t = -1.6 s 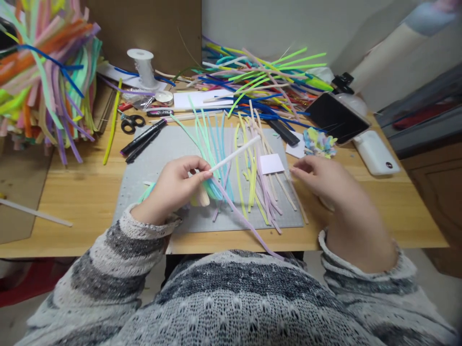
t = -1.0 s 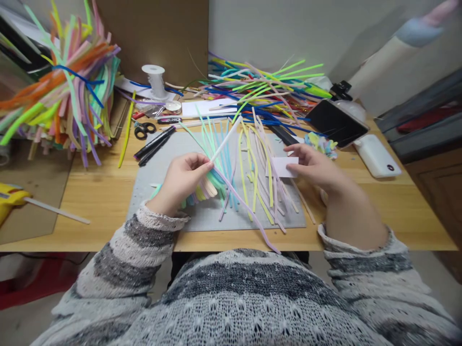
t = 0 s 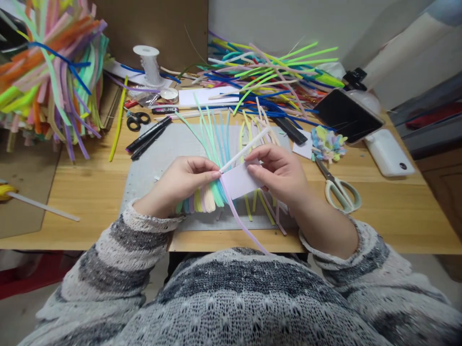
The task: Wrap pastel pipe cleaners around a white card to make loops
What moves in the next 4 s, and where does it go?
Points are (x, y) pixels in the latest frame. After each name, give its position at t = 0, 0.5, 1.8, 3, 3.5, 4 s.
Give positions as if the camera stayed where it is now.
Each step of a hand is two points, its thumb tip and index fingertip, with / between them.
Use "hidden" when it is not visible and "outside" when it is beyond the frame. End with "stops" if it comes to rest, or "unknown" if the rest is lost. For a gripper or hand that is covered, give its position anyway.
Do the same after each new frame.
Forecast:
small white card: (240, 181) (239, 182) (242, 162) (229, 151) (237, 175) (242, 228)
strip of pastel pipe cleaner loops on a white stem: (205, 197) (205, 198) (203, 194) (197, 190) (193, 204) (192, 232)
lilac pipe cleaner: (240, 221) (238, 222) (246, 212) (222, 173) (222, 196) (219, 228)
left hand: (225, 177)/(222, 175) (225, 180)/(222, 181) (219, 169)/(217, 170) (212, 161)/(207, 164) (213, 180)/(207, 181) (215, 220)/(217, 221)
right hand: (248, 168)/(249, 162) (246, 170)/(246, 167) (248, 162)/(249, 167) (231, 181)/(232, 190) (234, 207)/(232, 215) (224, 221)/(242, 219)

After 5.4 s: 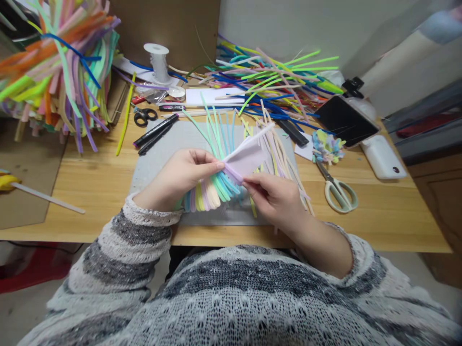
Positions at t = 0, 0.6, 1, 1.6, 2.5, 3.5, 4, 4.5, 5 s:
small white card: (246, 160) (249, 168) (257, 222) (246, 200) (245, 207) (246, 205) (246, 203) (245, 199) hidden
strip of pastel pipe cleaner loops on a white stem: (205, 193) (202, 197) (204, 225) (203, 212) (200, 214) (203, 211) (203, 210) (206, 199) (197, 192)
lilac pipe cleaner: (233, 174) (233, 183) (235, 220) (230, 202) (228, 206) (229, 203) (229, 202) (230, 196) (229, 181)
left hand: (228, 167)/(220, 171) (225, 175)/(217, 178) (233, 218)/(230, 219) (227, 198)/(222, 201) (227, 200)/(220, 204) (228, 196)/(222, 199) (230, 195)/(222, 199) (225, 174)/(222, 175) (231, 184)/(228, 183)
right hand: (246, 188)/(239, 185) (246, 197)/(241, 199) (243, 221)/(256, 219) (230, 190)/(241, 193) (236, 199)/(236, 202) (231, 198)/(234, 195) (229, 197)/(236, 198) (232, 191)/(239, 191) (231, 183)/(235, 186)

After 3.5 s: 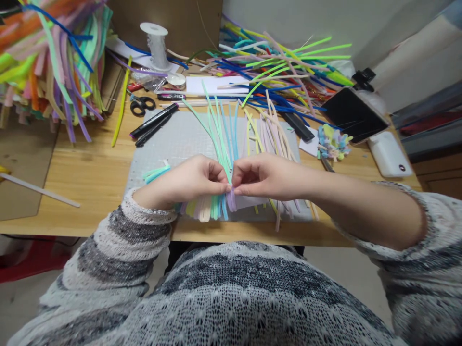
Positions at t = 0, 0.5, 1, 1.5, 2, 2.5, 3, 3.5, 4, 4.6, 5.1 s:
small white card: (250, 201) (249, 199) (248, 195) hidden hidden hidden hidden (240, 169) (241, 161) (244, 156) (247, 151)
strip of pastel pipe cleaner loops on a white stem: (204, 207) (204, 206) (207, 194) (198, 186) (193, 180) (195, 179) (195, 179) (195, 177) (202, 183) stops
lilac pipe cleaner: (231, 199) (231, 197) (233, 191) (232, 176) (226, 173) (228, 171) (227, 171) (230, 168) (226, 172) (228, 169) (228, 165)
left hand: (231, 191)/(224, 194) (233, 191)/(224, 194) (228, 168)/(224, 169) (234, 179)/(230, 178) (224, 175)/(222, 175) (227, 173)/(222, 175) (229, 173)/(226, 172) (228, 169)/(229, 170) (226, 161)/(223, 161) (226, 160)/(222, 160) (225, 155)/(221, 155)
right hand: (234, 194)/(237, 190) (232, 192)/(238, 193) (234, 186)/(242, 187) (233, 177)/(238, 181) (229, 174)/(231, 177) (231, 174)/(231, 176) (231, 173)/(231, 175) (235, 177)/(238, 177) (242, 161)/(238, 161) (247, 153)/(250, 159) (255, 145)/(258, 132)

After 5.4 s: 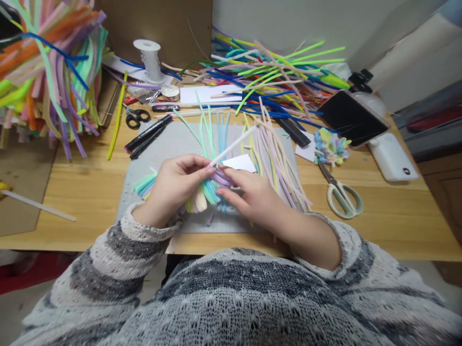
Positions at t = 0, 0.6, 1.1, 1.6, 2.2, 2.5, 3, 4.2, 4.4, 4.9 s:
lilac pipe cleaner: (222, 178) (227, 176) (225, 171) (225, 172) (222, 175) (220, 167) (219, 164) (217, 168) stops
left hand: (218, 171)/(216, 167) (219, 175)/(218, 163) (215, 172)/(214, 173) (219, 172)/(219, 167) (218, 170)/(216, 168) (212, 163)/(208, 162) (210, 161)/(207, 160) (217, 169)/(214, 159) (216, 168)/(213, 162) (215, 166)/(213, 164)
right hand: (220, 191)/(215, 175) (218, 186)/(217, 182) (224, 181)/(226, 178) (223, 183)/(221, 179) (219, 187)/(218, 183) (220, 183)/(221, 178) (219, 181)/(223, 179) (223, 179)/(219, 172) (222, 180)/(218, 175) (221, 179)/(220, 179)

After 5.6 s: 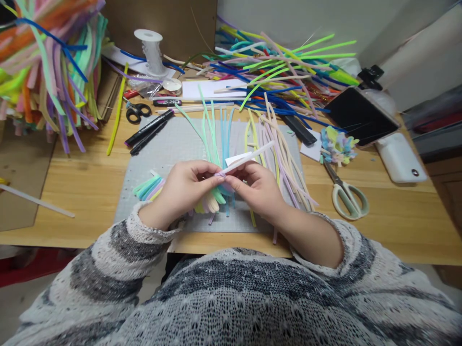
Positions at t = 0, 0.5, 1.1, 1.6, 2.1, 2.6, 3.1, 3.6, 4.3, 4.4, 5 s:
strip of pastel pipe cleaner loops on a white stem: (206, 199) (206, 204) (206, 202) (206, 203) (205, 205) (205, 207) (201, 214) (200, 196) (202, 195) (202, 195) (203, 199)
lilac pipe cleaner: (225, 185) (228, 190) (229, 188) (230, 191) (229, 195) (230, 198) (231, 209) (228, 182) (225, 184) (225, 184) (223, 190)
left hand: (226, 178)/(226, 177) (227, 183)/(225, 182) (226, 175)/(222, 175) (226, 177)/(222, 179) (226, 182)/(221, 185) (227, 182)/(223, 184) (227, 192)/(224, 194) (221, 176)/(220, 179) (222, 176)/(222, 180) (221, 176)/(221, 181) (222, 178)/(218, 179)
right hand: (225, 177)/(224, 174) (224, 182)/(221, 176) (223, 178)/(224, 173) (223, 181)/(223, 179) (226, 187)/(225, 186) (224, 188)/(224, 183) (224, 193)/(230, 186) (228, 179)/(224, 177) (229, 185)/(217, 181) (229, 185)/(216, 181) (226, 187)/(216, 183)

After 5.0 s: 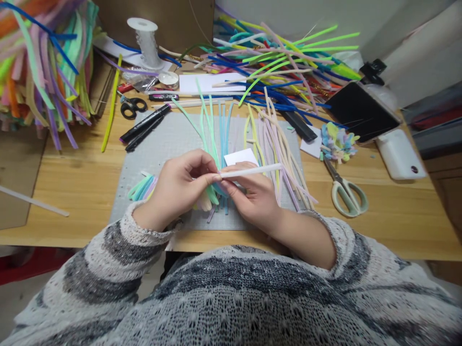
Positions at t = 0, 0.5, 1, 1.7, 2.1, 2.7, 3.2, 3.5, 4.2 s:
lilac pipe cleaner: (221, 187) (222, 197) (222, 194) (224, 186) (225, 186) (231, 181) (226, 183) (226, 185) (226, 187)
left hand: (221, 176)/(216, 177) (220, 181)/(216, 182) (221, 176)/(218, 176) (222, 180)/(220, 176) (223, 180)/(220, 176) (224, 181)/(229, 172) (220, 178)/(221, 180) (220, 178)/(221, 179) (222, 176)/(221, 176)
right hand: (224, 185)/(214, 181) (224, 191)/(211, 186) (221, 181)/(217, 180) (223, 180)/(220, 182) (225, 179)/(222, 182) (230, 174)/(227, 177) (225, 177)/(222, 178) stops

